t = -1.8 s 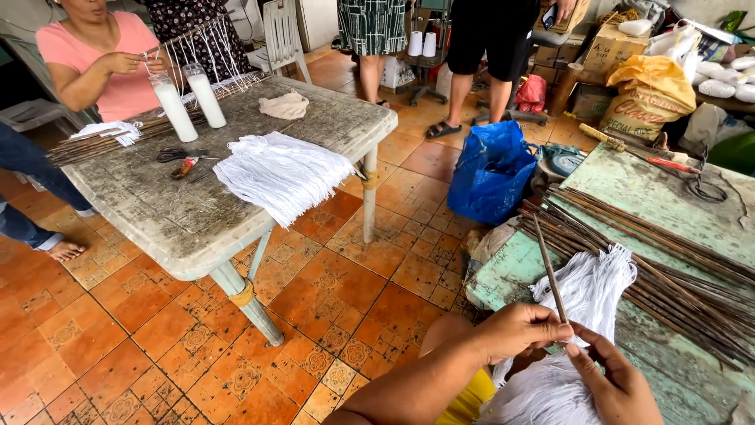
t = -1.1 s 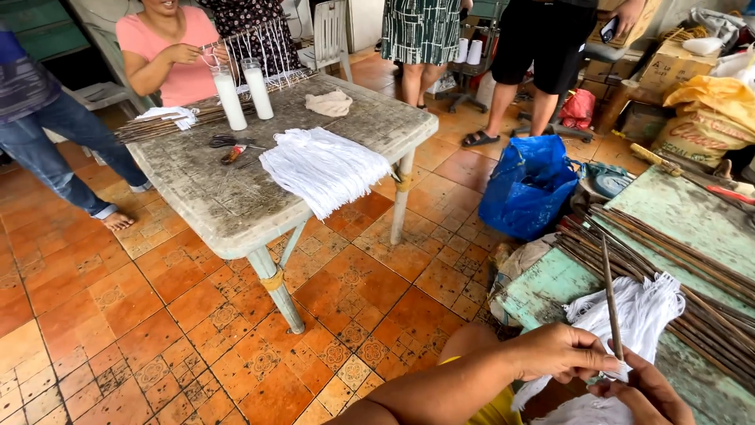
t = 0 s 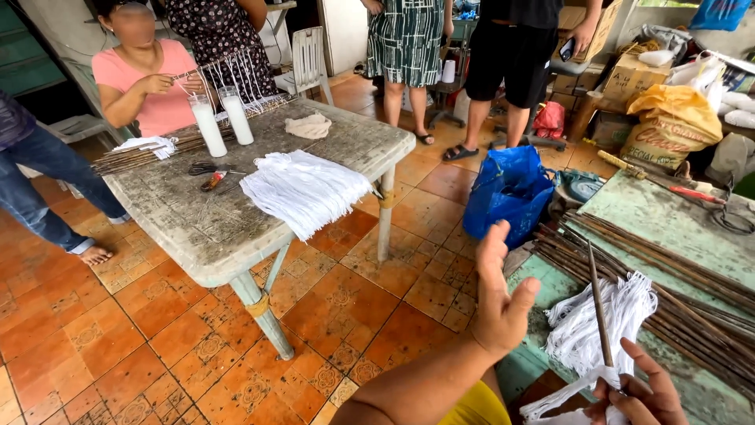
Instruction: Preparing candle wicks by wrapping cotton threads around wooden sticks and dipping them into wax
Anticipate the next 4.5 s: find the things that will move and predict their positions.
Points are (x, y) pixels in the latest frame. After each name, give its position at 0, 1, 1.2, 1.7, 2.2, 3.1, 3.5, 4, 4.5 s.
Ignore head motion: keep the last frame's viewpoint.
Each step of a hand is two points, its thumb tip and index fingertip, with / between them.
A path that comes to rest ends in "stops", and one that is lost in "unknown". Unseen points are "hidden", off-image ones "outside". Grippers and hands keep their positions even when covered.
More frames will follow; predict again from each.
wooden stick strung with white cotton wicks: (608, 380) outside outside outside outside outside outside outside outside
left hand: (533, 282)/(497, 229) (601, 382)/(612, 396) (594, 381)/(595, 391) (532, 408)/(524, 361) outside/(549, 362) outside outside outside/(430, 406) outside
right hand: (613, 393)/(624, 344) (632, 386)/(615, 363) (628, 388)/(617, 361) (645, 397)/(651, 356) (640, 396)/(645, 354) (635, 395)/(640, 353) stops

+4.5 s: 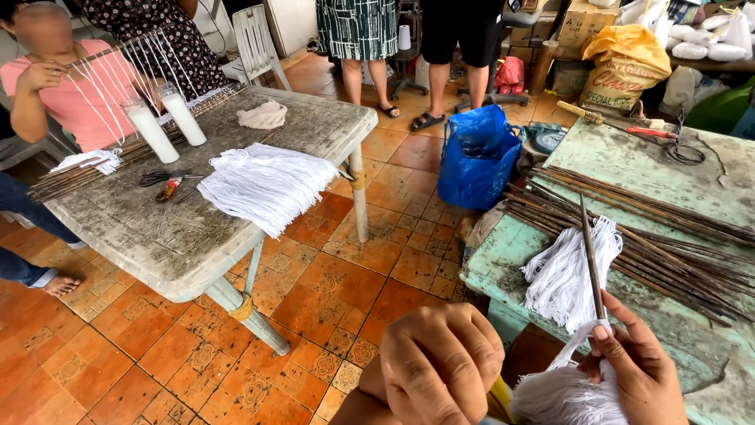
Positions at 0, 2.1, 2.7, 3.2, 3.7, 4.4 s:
left hand: (444, 415)/outside (562, 393)/(588, 369) (593, 325)/(602, 331) (585, 328)/(578, 332) (584, 320)/(577, 326) (573, 307)/(575, 316)
right hand: (601, 334)/(601, 295) (608, 341)/(608, 292) (586, 326)/(591, 297) (593, 324)/(597, 334) (604, 321)/(593, 313) (602, 320)/(603, 314)

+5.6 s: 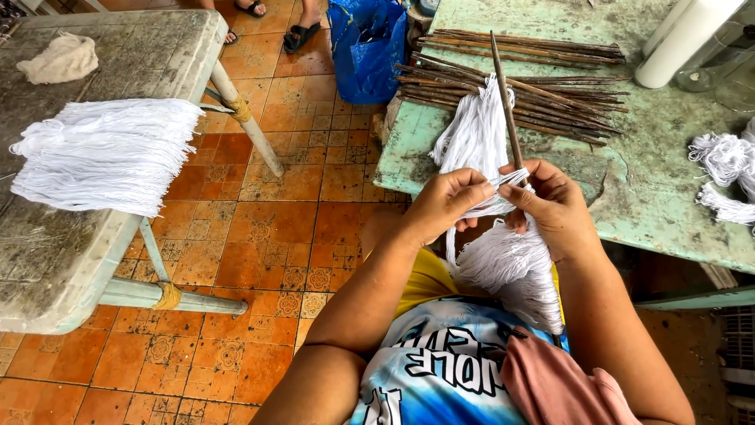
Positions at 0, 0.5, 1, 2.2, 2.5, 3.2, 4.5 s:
wooden stick strung with white cotton wicks: (519, 246) (517, 248) (509, 247) (499, 171) (504, 171) (522, 161) (550, 208)
left hand: (490, 188)/(490, 193) (486, 187)/(487, 192) (489, 190)/(484, 196) (473, 180)/(476, 184) (477, 178)/(482, 182) (480, 175)/(484, 180) (474, 148)/(473, 156)

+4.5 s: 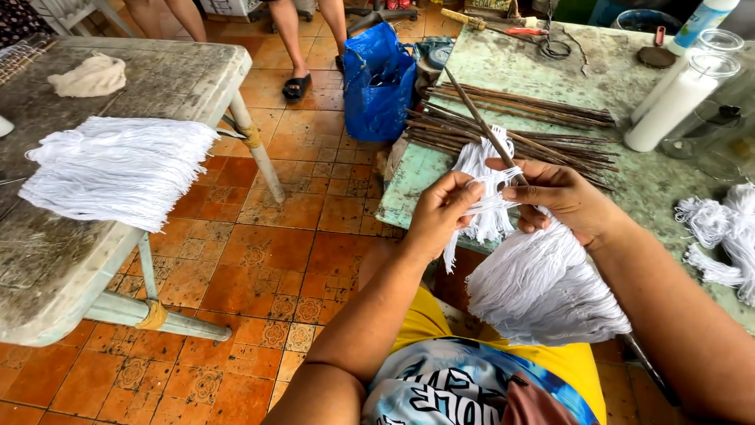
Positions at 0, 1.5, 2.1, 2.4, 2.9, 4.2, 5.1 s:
wooden stick strung with white cotton wicks: (547, 250) (556, 257) (557, 255) (559, 258) (558, 259) (559, 260) (565, 263)
left hand: (478, 188)/(476, 196) (496, 191)/(493, 203) (494, 190)/(491, 201) (498, 191)/(495, 201) (503, 206)/(495, 212) (505, 200)/(501, 209) (510, 201)/(508, 209)
right hand: (508, 199)/(491, 168) (519, 185)/(501, 170) (514, 209)/(504, 178) (516, 212)/(503, 175) (519, 214)/(508, 171) (521, 212)/(512, 171) (526, 220)/(512, 171)

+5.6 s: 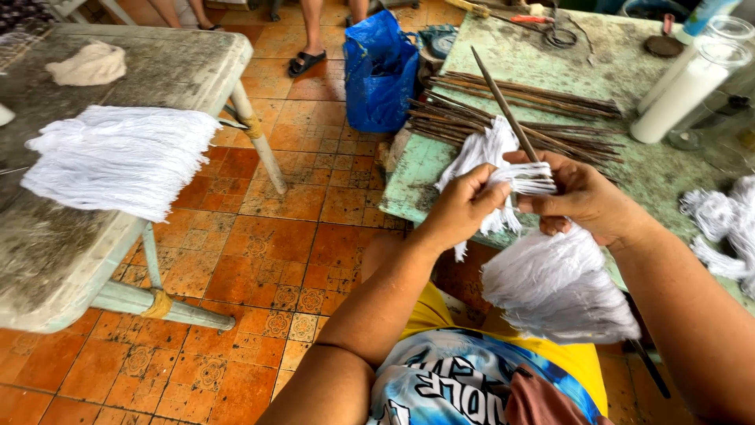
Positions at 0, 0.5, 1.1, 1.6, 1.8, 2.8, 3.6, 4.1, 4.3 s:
wooden stick strung with white cotton wicks: (559, 254) (548, 239) (539, 245) (490, 199) (497, 198) (507, 194) (548, 220) (542, 231) (546, 225)
left hand: (508, 189)/(498, 199) (487, 174)/(487, 176) (493, 166)/(505, 179) (436, 115)/(450, 129) (445, 119)/(460, 135) (465, 184)/(471, 167) (537, 214)/(539, 193) (539, 217)/(533, 208) (519, 207)/(521, 201)
right hand: (524, 210)/(505, 161) (526, 176)/(524, 174) (500, 205)/(502, 209) (579, 261)/(566, 202) (562, 263)/(558, 205) (541, 204)/(534, 160) (549, 203)/(557, 171) (539, 211)/(547, 185) (550, 210)/(562, 202)

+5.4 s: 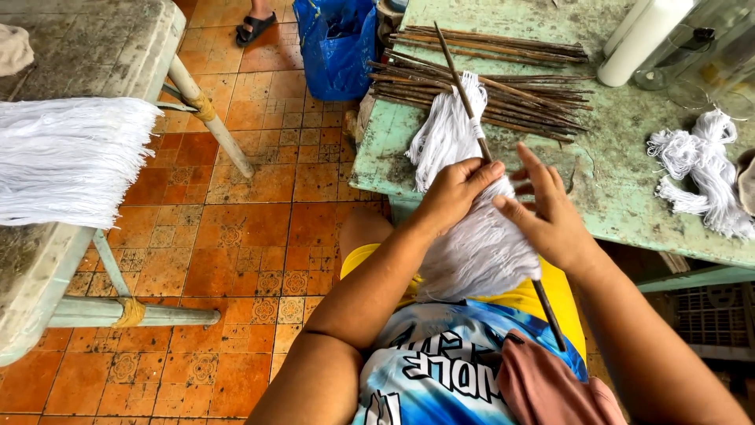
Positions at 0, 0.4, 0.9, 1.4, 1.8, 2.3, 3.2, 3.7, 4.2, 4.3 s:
wooden stick strung with white cotton wicks: (493, 224) (494, 238) (494, 233) (502, 236) (513, 230) (520, 233) (597, 156) (593, 133) (599, 129) (600, 126)
bare wooden stick: (493, 40) (493, 40) (493, 40) (493, 40) (493, 40) (493, 40) (493, 40) (495, 28) outside outside
left hand: (505, 158)/(502, 181) (495, 212)/(498, 197) (473, 191)/(474, 189) (477, 161)/(479, 166) (464, 151)/(470, 158) (472, 148)/(472, 156) (414, 103)/(417, 104) (474, 46)/(481, 48) outside outside
right hand: (494, 202)/(515, 148) (497, 212)/(494, 182) (490, 201)/(489, 197) (489, 199)/(494, 204) (493, 195)/(498, 198) (497, 196)/(499, 199) (590, 90)/(566, 90) (598, 88)/(578, 97) (599, 76)/(582, 83) (598, 76)/(581, 82)

